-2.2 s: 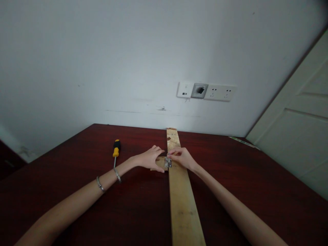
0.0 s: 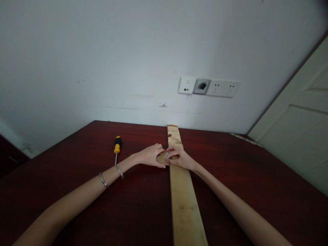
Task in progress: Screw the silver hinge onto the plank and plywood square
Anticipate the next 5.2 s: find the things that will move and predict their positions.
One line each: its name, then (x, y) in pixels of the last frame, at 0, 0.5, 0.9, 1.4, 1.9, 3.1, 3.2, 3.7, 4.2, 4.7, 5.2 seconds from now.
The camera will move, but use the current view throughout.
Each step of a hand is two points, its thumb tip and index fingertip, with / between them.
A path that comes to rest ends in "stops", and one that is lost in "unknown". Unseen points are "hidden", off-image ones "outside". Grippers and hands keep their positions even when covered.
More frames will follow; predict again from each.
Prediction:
yellow and black screwdriver: (117, 148) (117, 148) (117, 148) (117, 148) (117, 149) (135, 127) (145, 124) (174, 125) (179, 123) (175, 124) (173, 125)
left hand: (165, 170)/(165, 156) (164, 170)/(166, 155) (164, 171)/(168, 152) (139, 131)/(139, 132) (123, 139)/(116, 142) (142, 112)/(141, 111) (150, 108)/(150, 106) (179, 112)/(178, 102) (169, 130)/(169, 121) (164, 171)/(167, 151) (162, 171)/(164, 154)
right hand: (166, 162)/(166, 161) (174, 153)/(168, 151) (177, 149)/(172, 146) (178, 148)/(173, 146) (177, 149)/(173, 147) (176, 136)/(175, 124) (176, 129)/(176, 116) (172, 126)/(179, 104) (177, 126)/(185, 105) (175, 127)/(182, 107) (173, 129)/(180, 110)

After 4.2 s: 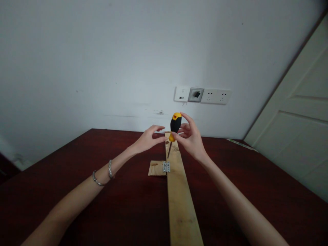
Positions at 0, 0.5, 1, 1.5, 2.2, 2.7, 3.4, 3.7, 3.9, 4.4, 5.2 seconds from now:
yellow and black screwdriver: (173, 133) (171, 134) (169, 135) (169, 136) (170, 136) (170, 136) (168, 138) stops
left hand: (166, 138)/(166, 129) (162, 180)/(165, 159) (160, 181)/(162, 163) (160, 179)/(161, 163) stops
right hand: (173, 134)/(180, 114) (171, 136)/(178, 116) (170, 137)/(175, 118) (170, 137)/(176, 118) (171, 137)/(177, 117) (171, 137)/(177, 118) (170, 139)/(175, 120) (170, 139)/(175, 120) (170, 139)/(175, 120) (169, 140)/(174, 121) (169, 142)/(173, 122)

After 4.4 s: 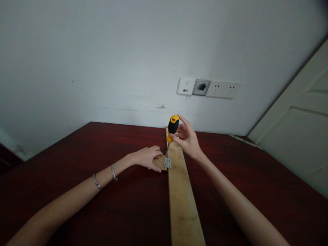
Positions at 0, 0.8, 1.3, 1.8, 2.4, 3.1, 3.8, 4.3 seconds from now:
right hand: (171, 136)/(177, 116) (171, 138)/(176, 116) (172, 138)/(174, 116) (166, 135)/(166, 117) (166, 130)/(165, 117) (173, 125)/(169, 116) (169, 129)/(166, 117) (168, 128)/(164, 117)

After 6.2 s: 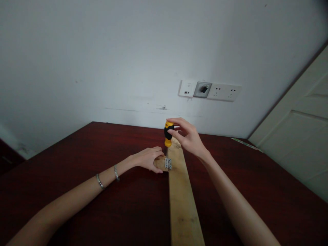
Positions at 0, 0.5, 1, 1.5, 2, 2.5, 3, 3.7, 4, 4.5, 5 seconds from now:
yellow and black screwdriver: (168, 139) (168, 139) (169, 140) (167, 140) (168, 140) (169, 139) (171, 140) (172, 137) (177, 131) (175, 140) (172, 142)
right hand: (170, 131)/(166, 123) (168, 134)/(164, 122) (166, 136)/(165, 124) (167, 137)/(162, 123) (170, 138)/(163, 122) (170, 137)/(167, 122) (169, 138)/(171, 123) (171, 135)/(174, 119) (179, 128)/(185, 110) (175, 137)/(178, 119) (171, 139)/(174, 120)

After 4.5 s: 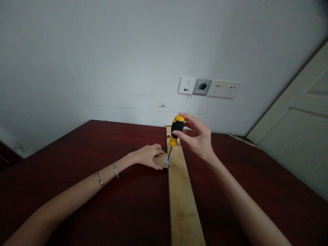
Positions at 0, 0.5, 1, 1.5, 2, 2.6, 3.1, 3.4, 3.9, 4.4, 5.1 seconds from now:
right hand: (175, 134)/(178, 115) (171, 136)/(173, 117) (170, 136)/(172, 117) (170, 137)/(172, 118) (170, 139)/(171, 121) (170, 136)/(170, 121) (171, 134)/(170, 121) (175, 135)/(170, 117) (172, 137)/(170, 117) (170, 137)/(168, 123) (175, 133)/(168, 122)

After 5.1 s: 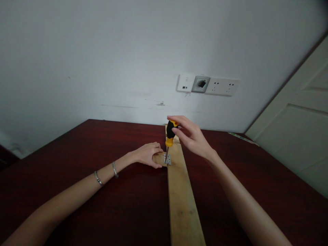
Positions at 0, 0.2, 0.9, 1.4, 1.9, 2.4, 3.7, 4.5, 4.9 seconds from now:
right hand: (174, 131)/(166, 120) (168, 135)/(168, 122) (170, 134)/(170, 123) (169, 135)/(167, 123) (173, 131)/(165, 119) (170, 134)/(166, 124) (169, 138)/(164, 126) (172, 140)/(164, 123) (172, 140)/(165, 122)

